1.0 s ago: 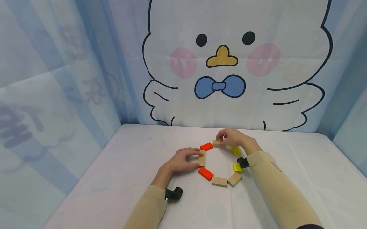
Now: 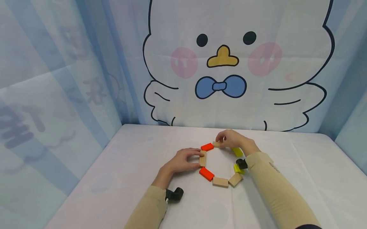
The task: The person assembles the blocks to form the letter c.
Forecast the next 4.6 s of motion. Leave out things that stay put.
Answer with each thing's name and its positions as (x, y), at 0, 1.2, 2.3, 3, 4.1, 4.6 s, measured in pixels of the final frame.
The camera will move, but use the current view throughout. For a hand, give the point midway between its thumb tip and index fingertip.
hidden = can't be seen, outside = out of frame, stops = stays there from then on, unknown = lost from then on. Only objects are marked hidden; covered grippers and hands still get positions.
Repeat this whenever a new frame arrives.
yellow rectangular block: (237, 151) (237, 151) (237, 150) (233, 149) (230, 148) hidden
right hand: (218, 144) (226, 142) (236, 150) (233, 149) (231, 149) unknown

